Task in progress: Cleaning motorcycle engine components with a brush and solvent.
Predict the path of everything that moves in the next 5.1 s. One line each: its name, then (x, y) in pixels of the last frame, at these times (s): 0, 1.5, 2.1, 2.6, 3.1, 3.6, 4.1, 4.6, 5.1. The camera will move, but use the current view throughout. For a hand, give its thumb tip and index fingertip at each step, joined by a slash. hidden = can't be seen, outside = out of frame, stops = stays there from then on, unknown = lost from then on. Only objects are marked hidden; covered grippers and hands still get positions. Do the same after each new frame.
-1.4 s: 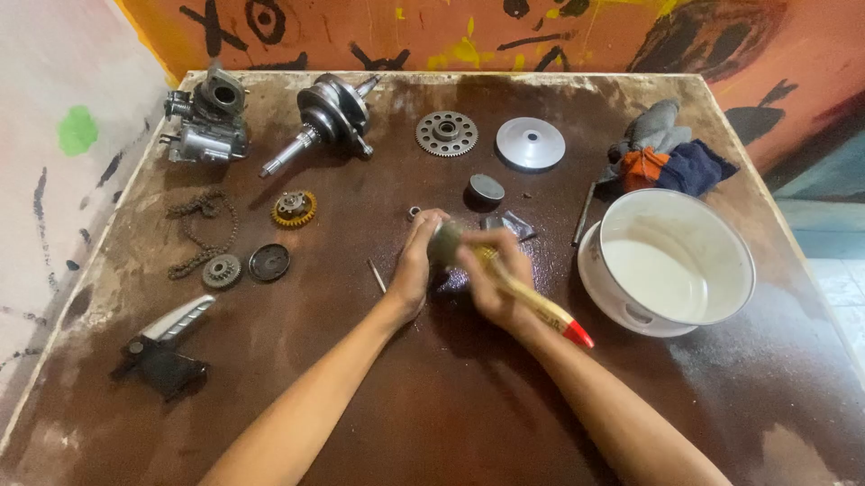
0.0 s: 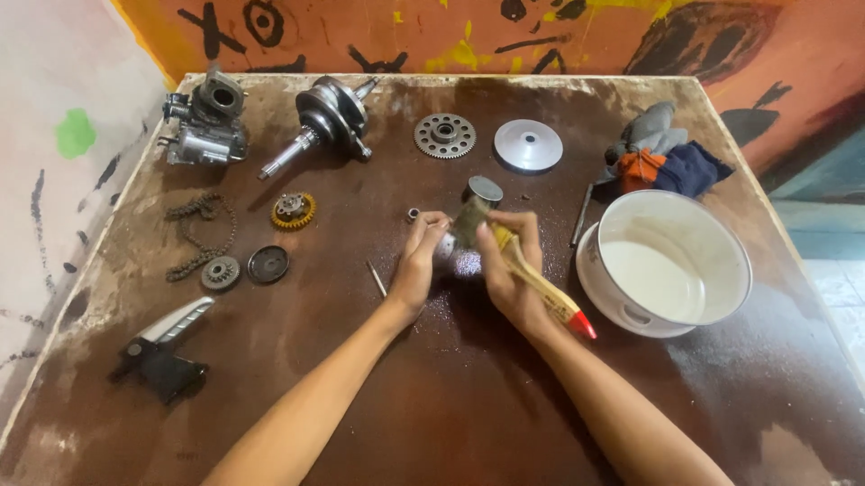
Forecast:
wooden paintbrush with red tip: (522, 269) (522, 270) (517, 280) (516, 284) (521, 274) (522, 268) (519, 267) (516, 267) (508, 284)
left hand: (441, 225)/(453, 227) (437, 219)/(446, 219) (414, 210)/(454, 216) (409, 216)/(447, 228) (414, 215)/(445, 224) (412, 211)/(446, 221) (418, 213)/(452, 223) (424, 215)/(454, 233) (415, 216)/(444, 226)
right hand: (485, 232)/(492, 223) (482, 236)/(486, 228) (475, 247)/(489, 236) (467, 260)/(475, 247) (473, 243)/(483, 231) (476, 235)/(484, 226) (477, 235)/(482, 224) (470, 241)/(476, 230) (455, 264)/(463, 246)

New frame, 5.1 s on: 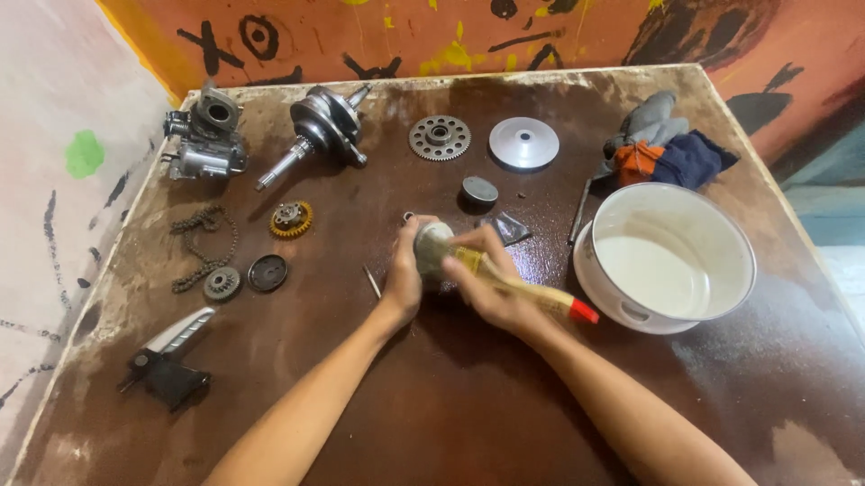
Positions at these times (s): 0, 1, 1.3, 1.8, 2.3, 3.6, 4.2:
wooden paintbrush with red tip: (503, 283) (505, 290) (505, 288) (519, 267) (523, 255) (523, 255) (497, 260)
right hand: (448, 266)/(457, 247) (452, 262)/(460, 247) (452, 262)/(462, 249) (470, 238)/(476, 233) (477, 229)/(490, 227) (478, 227)/(485, 227) (457, 261)/(446, 237)

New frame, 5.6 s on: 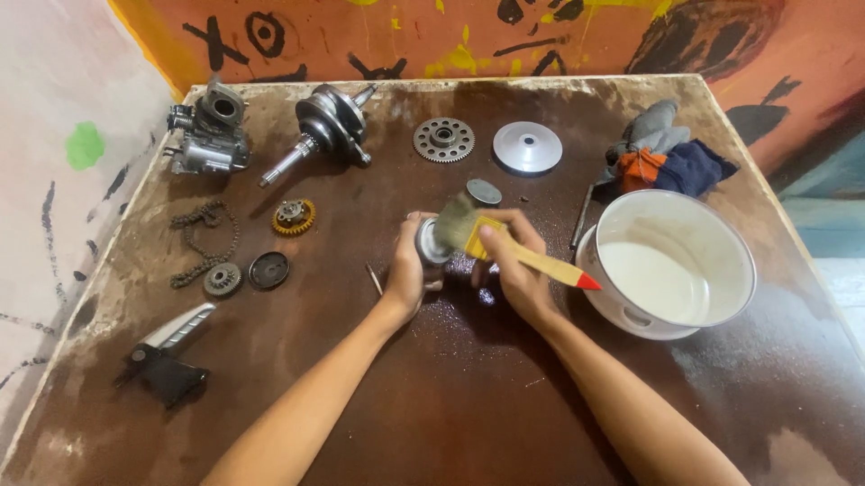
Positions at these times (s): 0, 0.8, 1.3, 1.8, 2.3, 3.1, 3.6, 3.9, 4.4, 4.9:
wooden paintbrush with red tip: (514, 251) (508, 268) (509, 269) (505, 269) (504, 268) (508, 264) (512, 267) (515, 259) (516, 258) (519, 250)
left hand: (411, 214)/(442, 223) (414, 217)/(445, 229) (419, 219)/(447, 231) (417, 220)/(442, 227) (397, 218)/(431, 223) (416, 219)/(448, 223) (414, 220)/(441, 210) (416, 215)/(446, 211) (430, 218)/(457, 204) (430, 215)/(439, 197)
right hand: (484, 232)/(476, 227) (474, 254)/(466, 243) (474, 258)/(466, 244) (471, 257)/(459, 245) (474, 253)/(460, 241) (480, 244)/(466, 227) (484, 244)/(471, 230) (491, 230)/(482, 214) (489, 232)/(476, 218) (495, 224)/(481, 215)

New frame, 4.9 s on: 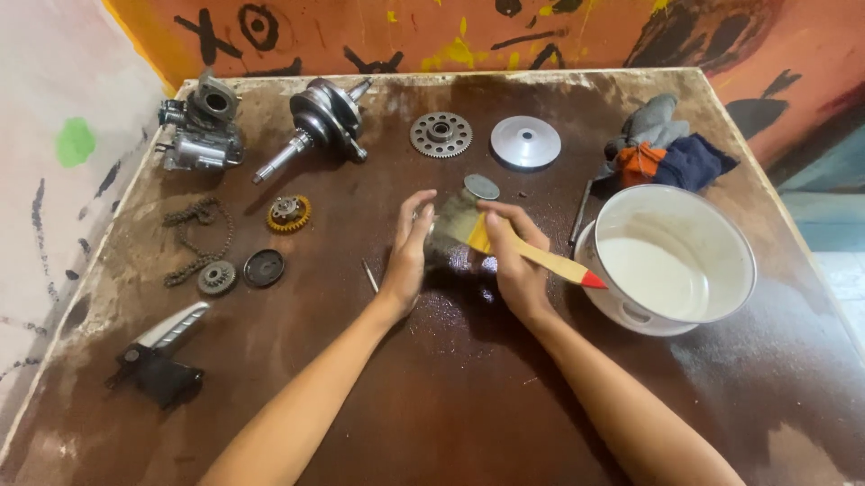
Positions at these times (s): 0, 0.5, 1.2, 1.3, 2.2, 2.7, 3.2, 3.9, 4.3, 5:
wooden paintbrush with red tip: (515, 246) (517, 251) (515, 260) (510, 255) (512, 254) (514, 256) (514, 252) (512, 269) (510, 272) (514, 258)
left hand: (425, 212)/(434, 192) (422, 209)/(433, 201) (405, 221)/(443, 208) (406, 212)/(444, 208) (418, 214)/(443, 215) (423, 204)/(431, 221) (420, 206)/(439, 219) (425, 208)/(431, 218) (412, 204)/(433, 212) (418, 202)/(426, 215)
right hand: (490, 220)/(476, 210) (498, 222)/(486, 212) (488, 234)/(476, 225) (488, 228)/(476, 219) (490, 231)/(480, 222) (486, 234)/(485, 225) (486, 229)/(489, 217) (478, 247)/(475, 237) (480, 245)/(480, 238) (491, 227)/(489, 223)

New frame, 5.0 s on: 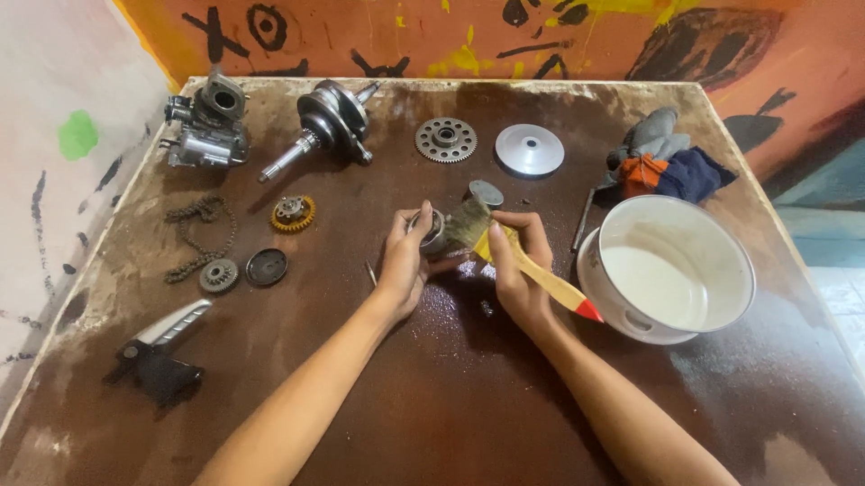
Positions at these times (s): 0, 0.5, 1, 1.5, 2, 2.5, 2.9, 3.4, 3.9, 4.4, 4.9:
wooden paintbrush with red tip: (519, 262) (510, 263) (514, 264) (513, 267) (507, 275) (518, 275) (506, 286) (506, 289) (501, 290) (497, 290) (506, 281)
left hand: (424, 204)/(431, 217) (405, 204)/(424, 207) (417, 205)/(427, 206) (421, 207)/(418, 214) (420, 212)/(427, 214) (425, 208)/(426, 215) (418, 204)/(433, 212) (411, 203)/(425, 213) (409, 205)/(422, 213) (421, 205)/(431, 209) (421, 204)/(437, 202)
right hand: (497, 230)/(495, 227) (483, 232)/(484, 222) (490, 232)/(492, 223) (485, 236)/(486, 229) (477, 246)/(477, 237) (489, 244)/(490, 236) (470, 259)/(471, 253) (468, 263)/(471, 258) (464, 263)/(469, 256) (460, 262)/(462, 254) (475, 254)/(478, 244)

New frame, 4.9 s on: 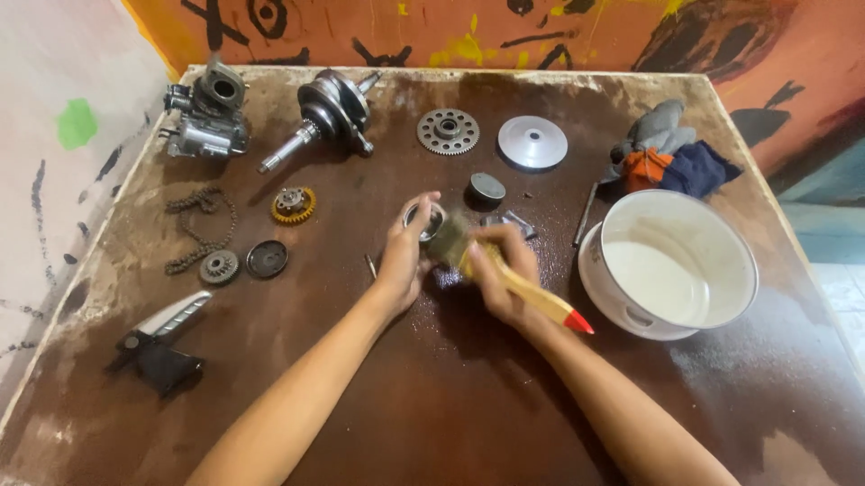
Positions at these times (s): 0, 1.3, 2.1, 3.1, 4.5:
wooden paintbrush with red tip: (507, 278) (503, 276) (522, 260) (520, 251) (503, 271)
silver metal piston: (427, 221) (443, 232) (440, 225) (449, 226) (436, 229)
left hand: (422, 200)/(438, 197) (422, 205)/(457, 208) (436, 215)/(446, 195) (445, 217)/(457, 194) (409, 205)/(433, 198)
right hand: (476, 250)/(480, 240) (470, 247)/(475, 238) (495, 226)/(499, 221) (487, 226)/(480, 222) (467, 253)/(457, 250)

